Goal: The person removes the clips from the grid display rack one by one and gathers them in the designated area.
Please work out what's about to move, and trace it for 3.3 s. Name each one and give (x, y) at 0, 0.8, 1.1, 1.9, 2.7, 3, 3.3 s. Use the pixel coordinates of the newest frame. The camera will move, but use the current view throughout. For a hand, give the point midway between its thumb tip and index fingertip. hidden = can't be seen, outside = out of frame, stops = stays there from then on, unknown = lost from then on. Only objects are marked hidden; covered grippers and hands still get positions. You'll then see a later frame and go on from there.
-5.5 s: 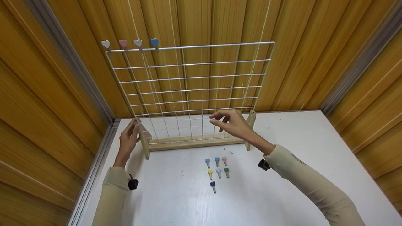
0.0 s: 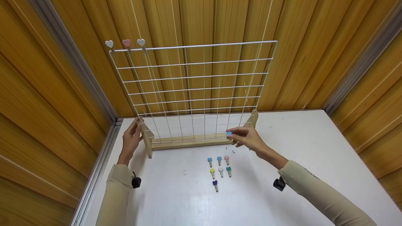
light blue heart clip: (229, 135) (235, 163) (230, 170) (225, 186) stops
right hand: (232, 136) (236, 165) (233, 173) (227, 188) (227, 168) (221, 144) (210, 119)

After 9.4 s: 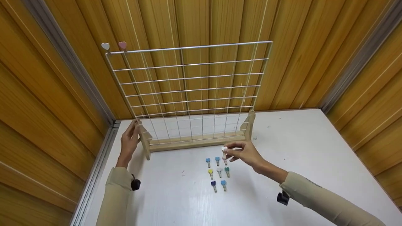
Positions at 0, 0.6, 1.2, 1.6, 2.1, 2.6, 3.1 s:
white heart clip: (224, 151) (235, 183) (233, 188) stops
right hand: (227, 152) (237, 182) (235, 187) (234, 186) (235, 182) (231, 172) (215, 147)

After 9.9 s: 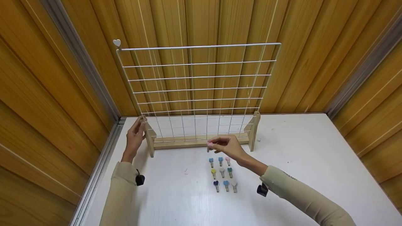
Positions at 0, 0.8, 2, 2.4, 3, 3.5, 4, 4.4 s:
pink heart clip: (210, 146) (223, 182) (220, 200) stops
right hand: (212, 147) (224, 183) (221, 200) (221, 198) (222, 181) (207, 137) (181, 95) (158, 66)

